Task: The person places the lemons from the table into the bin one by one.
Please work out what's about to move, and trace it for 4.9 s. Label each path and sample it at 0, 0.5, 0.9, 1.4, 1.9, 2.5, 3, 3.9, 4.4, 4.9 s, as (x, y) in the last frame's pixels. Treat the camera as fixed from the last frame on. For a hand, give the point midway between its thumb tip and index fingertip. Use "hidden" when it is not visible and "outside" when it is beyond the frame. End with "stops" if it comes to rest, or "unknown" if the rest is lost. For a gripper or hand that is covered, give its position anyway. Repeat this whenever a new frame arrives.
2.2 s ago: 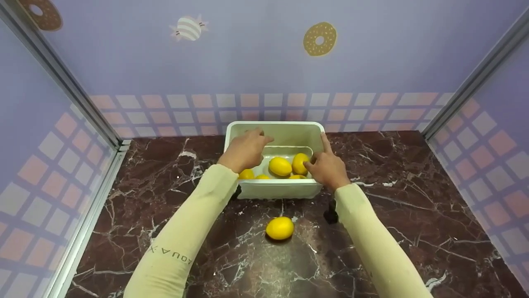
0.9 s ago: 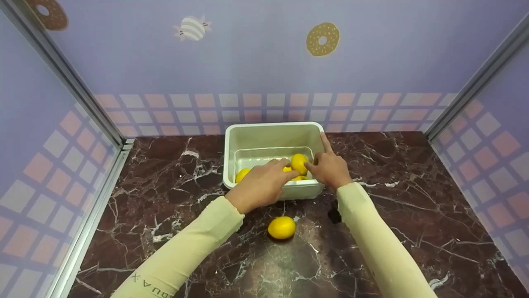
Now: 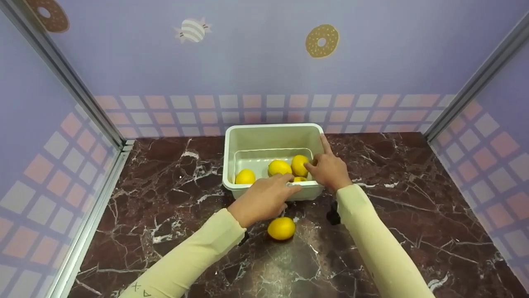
left hand: (288, 194) (290, 201) (291, 204) (291, 208) (290, 213) (289, 219) (290, 221) (290, 223) (290, 234) (287, 233)

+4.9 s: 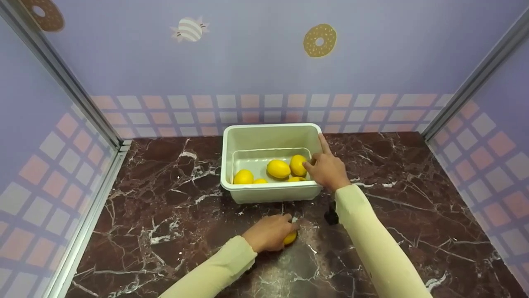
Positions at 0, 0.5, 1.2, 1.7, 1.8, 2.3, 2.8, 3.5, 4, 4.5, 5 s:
yellow lemon: (283, 233) (283, 229) (284, 224) (285, 221) (286, 219) (288, 214) (292, 207) (292, 195) (287, 182) (281, 172) (272, 163)
left hand: (286, 233) (286, 229) (288, 223) (288, 221) (288, 220) (291, 214) (294, 208) (293, 196) (291, 183) (283, 172) (274, 159)

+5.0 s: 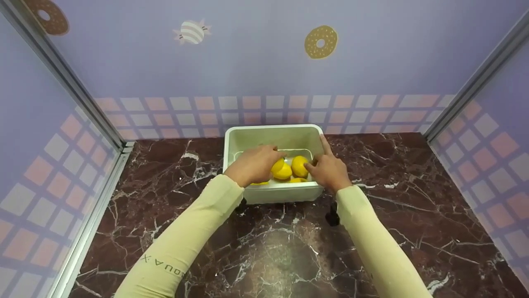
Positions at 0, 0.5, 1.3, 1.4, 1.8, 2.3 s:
yellow lemon: (274, 164) (268, 155) (262, 148) (262, 147) (263, 145) (260, 166)
left hand: (275, 160) (271, 155) (264, 146) (264, 145) (266, 143) (267, 141)

